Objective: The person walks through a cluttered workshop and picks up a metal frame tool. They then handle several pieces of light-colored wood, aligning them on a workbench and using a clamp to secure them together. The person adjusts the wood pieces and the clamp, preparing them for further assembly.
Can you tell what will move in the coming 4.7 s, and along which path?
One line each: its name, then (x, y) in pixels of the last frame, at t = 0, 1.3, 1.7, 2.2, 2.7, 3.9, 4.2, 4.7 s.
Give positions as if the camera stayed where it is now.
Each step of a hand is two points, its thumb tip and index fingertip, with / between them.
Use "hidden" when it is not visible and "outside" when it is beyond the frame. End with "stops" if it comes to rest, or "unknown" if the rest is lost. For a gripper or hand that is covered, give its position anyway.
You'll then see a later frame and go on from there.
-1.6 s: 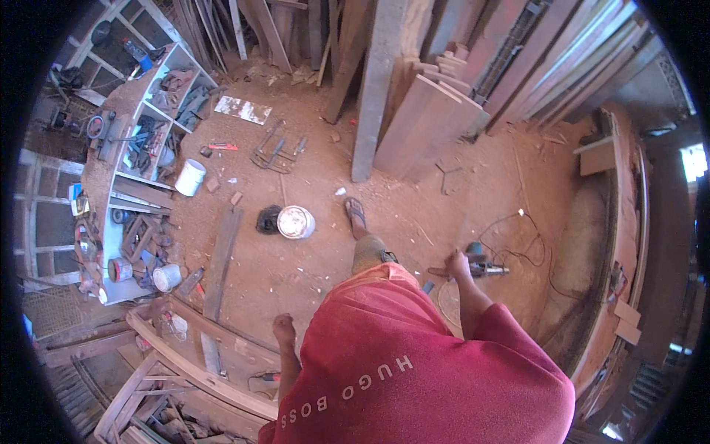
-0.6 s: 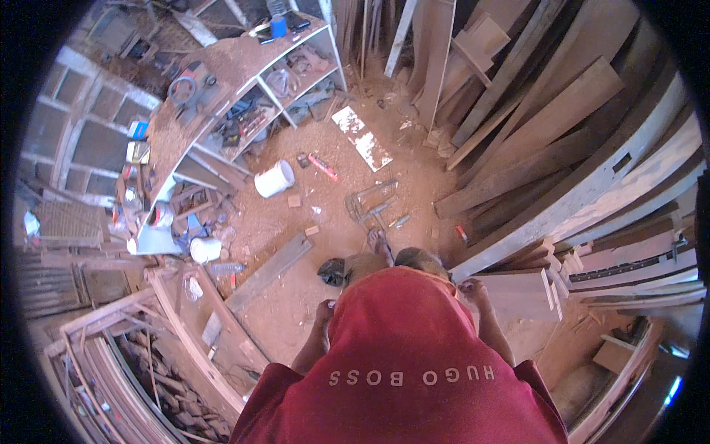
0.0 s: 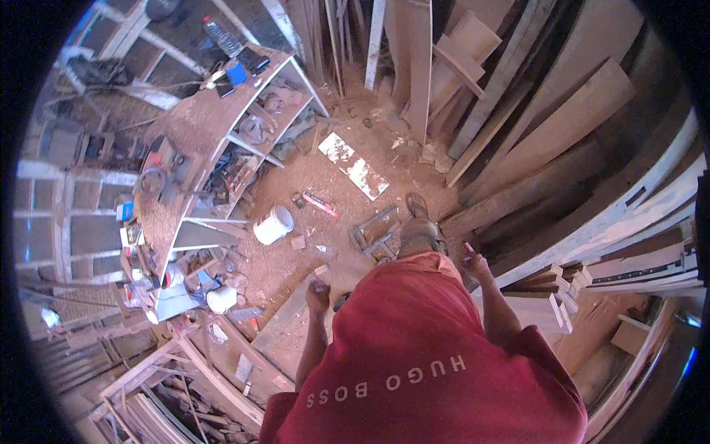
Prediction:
left hand: (328, 285)/(322, 284) (352, 285)/(344, 277) (351, 271)/(343, 263) (370, 358)/(363, 352) (372, 383)/(365, 380) (370, 431)/(368, 428) outside outside
right hand: (463, 256)/(466, 249) (458, 174)/(459, 175) (450, 196)/(454, 198) (441, 261)/(446, 257) (406, 277)/(408, 269) (280, 357)/(280, 352) (304, 412)/(303, 407) outside/(315, 441)

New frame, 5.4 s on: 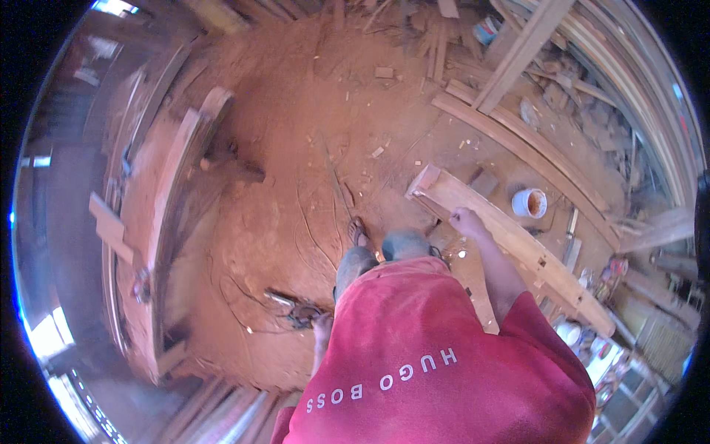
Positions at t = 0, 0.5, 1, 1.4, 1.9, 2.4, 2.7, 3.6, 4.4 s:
left hand: (332, 318)/(332, 315) (265, 149)/(268, 149) (372, 69)/(366, 77) (466, 57)/(457, 62) (566, 91)/(558, 95) (581, 111)/(579, 112) (616, 160)/(614, 161) (657, 249)/(655, 242) (651, 251)/(647, 246)
right hand: (452, 219)/(453, 217) (426, 200)/(428, 203) (486, 152)/(486, 157) (476, 181)/(472, 186) (521, 176)/(514, 176) (574, 210)/(574, 214) (622, 247)/(621, 248) (630, 288)/(627, 290) (620, 315)/(617, 319)

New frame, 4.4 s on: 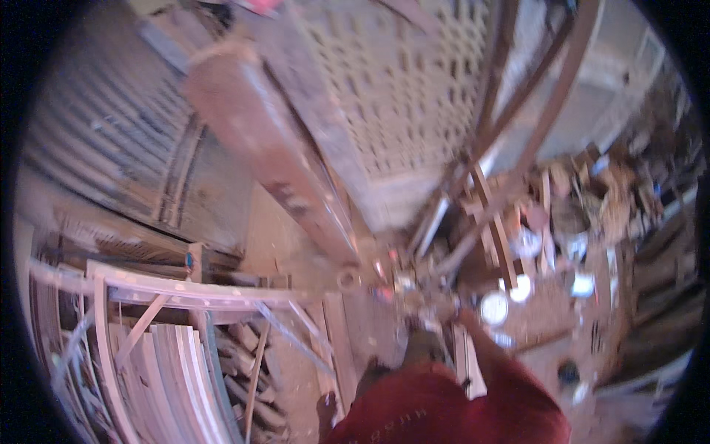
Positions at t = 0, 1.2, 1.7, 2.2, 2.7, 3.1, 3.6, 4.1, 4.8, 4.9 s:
metal F-clamp: hidden hidden (444, 301) (426, 319) (369, 369) (316, 433) outside outside outside outside
left hand: (330, 393)/(332, 399) (345, 436)/(346, 441) (357, 440)/(359, 442) (376, 428)/(376, 428) (352, 409)/(358, 405) (311, 427)/(312, 418) outside outside outside outside
right hand: (448, 319)/(453, 311) (452, 296)/(455, 298) (458, 305)/(458, 308) (430, 325)/(433, 326) (385, 372)/(390, 367) outside/(326, 440) outside/(305, 442) outside outside outside

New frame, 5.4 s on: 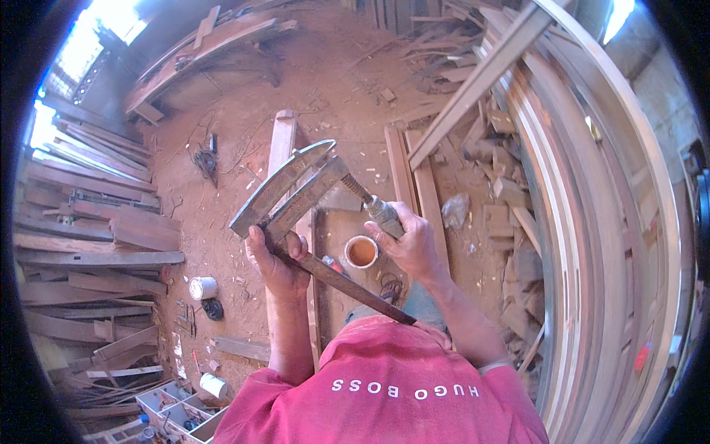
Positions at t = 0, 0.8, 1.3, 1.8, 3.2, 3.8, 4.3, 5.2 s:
metal F-clamp: (311, 261) (287, 90) (315, 63) (314, 34) (256, 20) (258, 0) (259, 12) (232, 5)
left hand: (248, 229)/(269, 214) (233, 70)/(243, 67) (280, 44)/(289, 42) (300, 23)/(310, 24) (255, 24)/(263, 25) (210, 53)/(218, 55) (199, 63)/(205, 66) (222, 14)/(225, 11)
right hand: (369, 227)/(385, 209) (362, 126)/(369, 129) (382, 91)/(390, 92) (358, 46)/(367, 52) (275, 8)/(279, 12) (259, 3)/(263, 5) (254, 19)/(259, 19) outside

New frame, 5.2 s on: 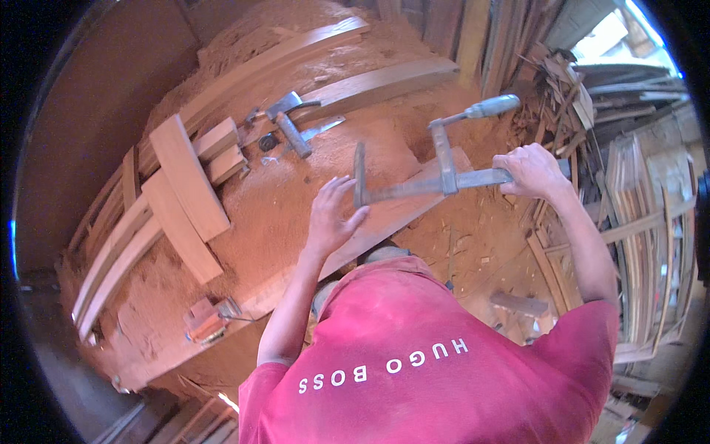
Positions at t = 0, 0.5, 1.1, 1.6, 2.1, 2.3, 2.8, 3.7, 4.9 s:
metal F-clamp: (444, 183) (440, 144) (474, 82) (417, 88) (410, 119) (415, 132) (412, 127) (417, 130) (418, 134)
left hand: (363, 206)/(348, 181) (426, 181)/(428, 182) (444, 124)/(453, 135) (401, 100)/(412, 111) (408, 128)/(400, 130) (393, 165)/(390, 164) (345, 226)/(345, 227) (328, 251)/(328, 251) (320, 258)/(321, 258)
right hand: (507, 188)/(506, 172) (474, 124)/(478, 121) (468, 85)/(469, 75) (440, 179)/(441, 167) (413, 187)/(417, 187) (418, 188)/(422, 187) (423, 179)/(424, 175) (427, 176)/(430, 175) (424, 174)/(431, 165)

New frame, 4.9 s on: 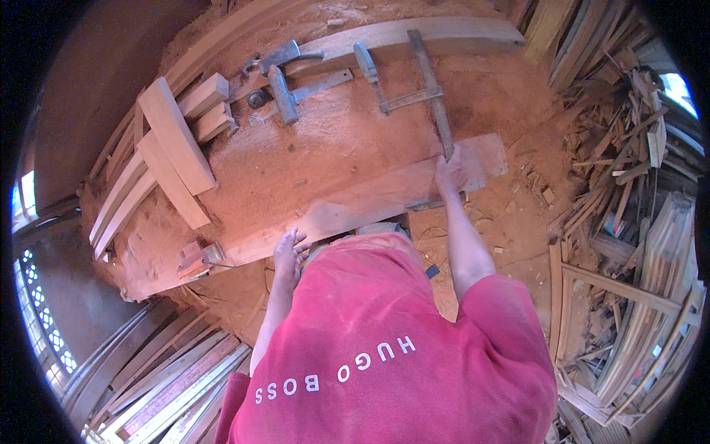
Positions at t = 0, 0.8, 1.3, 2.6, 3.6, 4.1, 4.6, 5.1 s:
metal F-clamp: (439, 113) (428, 95) (398, 115) stops
short light wooden board: (171, 183) (171, 183) (171, 177) (138, 206) (119, 209) (131, 224) (130, 230) (130, 232)
short light wooden board: (176, 135) (176, 135) (176, 135) (167, 173) (151, 178) (146, 268) stops
left hand: (293, 233)/(297, 229) (240, 228)/(246, 223) (168, 190)/(172, 189) (134, 206)/(145, 204) (123, 220)/(132, 204) (137, 204)/(134, 198) (135, 211)/(129, 206) (133, 211)/(128, 207)
right hand: (440, 158)/(452, 148) (443, 144)/(457, 132) (235, 150)/(240, 139) (169, 182)/(180, 170) (165, 222)/(172, 192) (169, 268)/(155, 266) (171, 275)/(157, 275) (169, 276)/(156, 276)

